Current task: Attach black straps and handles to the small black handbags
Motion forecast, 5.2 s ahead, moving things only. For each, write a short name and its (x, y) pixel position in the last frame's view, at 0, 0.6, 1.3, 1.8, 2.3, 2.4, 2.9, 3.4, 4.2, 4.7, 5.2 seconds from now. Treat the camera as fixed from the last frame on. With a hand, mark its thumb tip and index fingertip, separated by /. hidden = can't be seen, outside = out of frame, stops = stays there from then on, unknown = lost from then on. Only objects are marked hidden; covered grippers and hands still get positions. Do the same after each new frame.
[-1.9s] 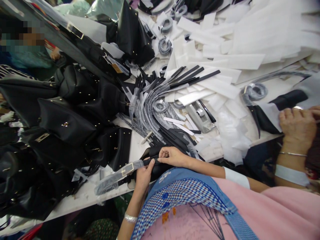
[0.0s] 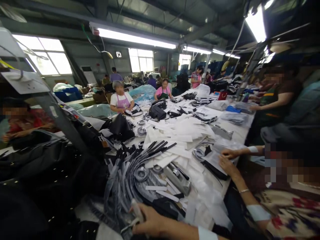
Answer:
white-handled tool: (136, 215) outside outside outside outside outside outside (159, 226) outside stops
left hand: (147, 204)/(143, 200) outside outside outside outside outside outside outside outside outside outside
right hand: (134, 234)/(131, 218) outside outside outside outside outside outside outside outside outside outside

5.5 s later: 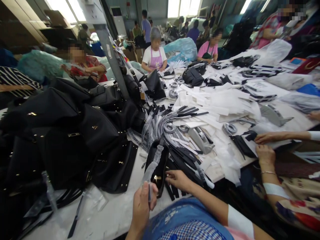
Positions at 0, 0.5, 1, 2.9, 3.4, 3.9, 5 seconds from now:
small black handbag: (156, 168) (157, 174) hidden hidden hidden (166, 187) (163, 189)
plastic-wrapped strap with gold buckle: (153, 168) (157, 170) hidden hidden hidden (156, 182) (154, 184)
left hand: (145, 181)/(157, 190) (152, 187)/(158, 196) unknown
right hand: (166, 178)/(164, 173) (171, 126)/(171, 124) (175, 129)/(176, 128) (189, 149)/(187, 146) (192, 149)/(188, 147) (189, 148)/(185, 147) (194, 143)/(193, 143)

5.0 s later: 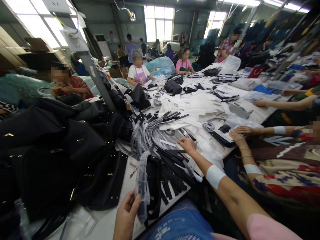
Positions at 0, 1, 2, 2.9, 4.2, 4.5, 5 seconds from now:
small black handbag: (151, 187) (149, 185) (147, 190) (141, 188) (143, 193) (143, 188) (153, 180)
white paper strip: (169, 143) (171, 144) (148, 191) (135, 193) (140, 201) (139, 196) (141, 193)
left hand: (141, 194)/(139, 188) (139, 192)/(139, 187) (140, 201)/(141, 190) (141, 202)/(130, 185) (135, 206)/(136, 195) (139, 209)/(137, 190) (142, 199)/(138, 189)
right hand: (178, 142)/(178, 142) (175, 141)/(173, 143) (150, 191)/(150, 195) (143, 197)/(144, 199) (141, 204)/(142, 197) (141, 199)/(143, 193) (144, 196)/(141, 189)

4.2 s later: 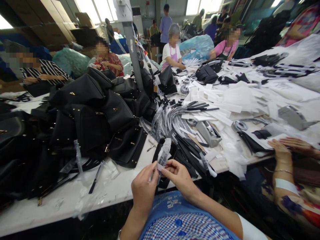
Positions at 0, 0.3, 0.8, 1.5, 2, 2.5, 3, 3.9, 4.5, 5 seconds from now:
small black handbag: (164, 163) (163, 159) (172, 157) (170, 155) (171, 153) (170, 153) (168, 154) (164, 156) (168, 154) (187, 145)
plastic-wrapped strap with gold buckle: (164, 155) (164, 151) (164, 156) (163, 153) (162, 152) (161, 151) (165, 151) (167, 153) (164, 151) (183, 130)
white paper strip: (161, 167) (160, 164) (162, 163) (162, 158) (161, 157) (161, 157) (164, 156) (166, 158) (163, 157) (186, 122)
left hand: (157, 170)/(158, 162) (159, 174)/(159, 159) (162, 167)/(158, 159) (164, 159)/(159, 157) (163, 156)/(158, 155) (162, 156)/(157, 154) (165, 157)/(162, 154) (166, 161)/(162, 155) (169, 170)/(163, 161) (183, 127)/(179, 131)
right hand: (162, 170)/(162, 166) (163, 166)/(163, 163) (166, 165)/(162, 160) (217, 134)/(217, 134) (223, 133)/(221, 135) unknown

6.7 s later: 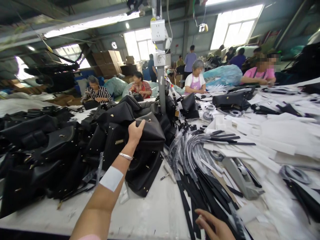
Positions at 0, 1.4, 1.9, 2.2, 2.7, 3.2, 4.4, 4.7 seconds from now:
small black handbag: (149, 132) (172, 213) (172, 216) (173, 213) (167, 204) stops
black strap in plastic sleeve: hidden hidden hidden hidden hidden (203, 174) (206, 191) (204, 193)
left hand: (145, 121)/(143, 125) (159, 203)/(161, 204) (175, 219)/(177, 193) (169, 203)/(176, 188) (171, 200)/(173, 181) (188, 187)/(188, 182) (191, 167)/(192, 166) (190, 167)/(193, 166)
right hand: (199, 219)/(195, 212) (190, 202)/(187, 191) (189, 205)/(188, 194) (190, 209)/(188, 193) (209, 182)/(207, 176) (212, 177)/(211, 180) outside outside

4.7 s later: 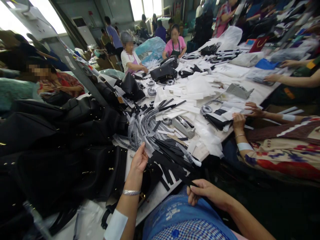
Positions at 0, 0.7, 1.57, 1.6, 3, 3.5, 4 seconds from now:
black strap in plastic sleeve: (159, 157) (151, 182) (148, 192) (148, 193) (144, 192) (148, 196) (139, 194)
left hand: (145, 144)/(146, 142) (135, 213)/(141, 213) (141, 199)/(150, 205) (140, 200)/(150, 205) (134, 215)/(138, 202) (148, 195)/(154, 207) (145, 177)/(148, 177)
right hand: (190, 187)/(188, 195) (167, 144)/(163, 147) (162, 158)/(159, 161) (163, 158)/(159, 161) (169, 166)/(170, 164) (156, 167)/(155, 169) (155, 165)/(151, 160)

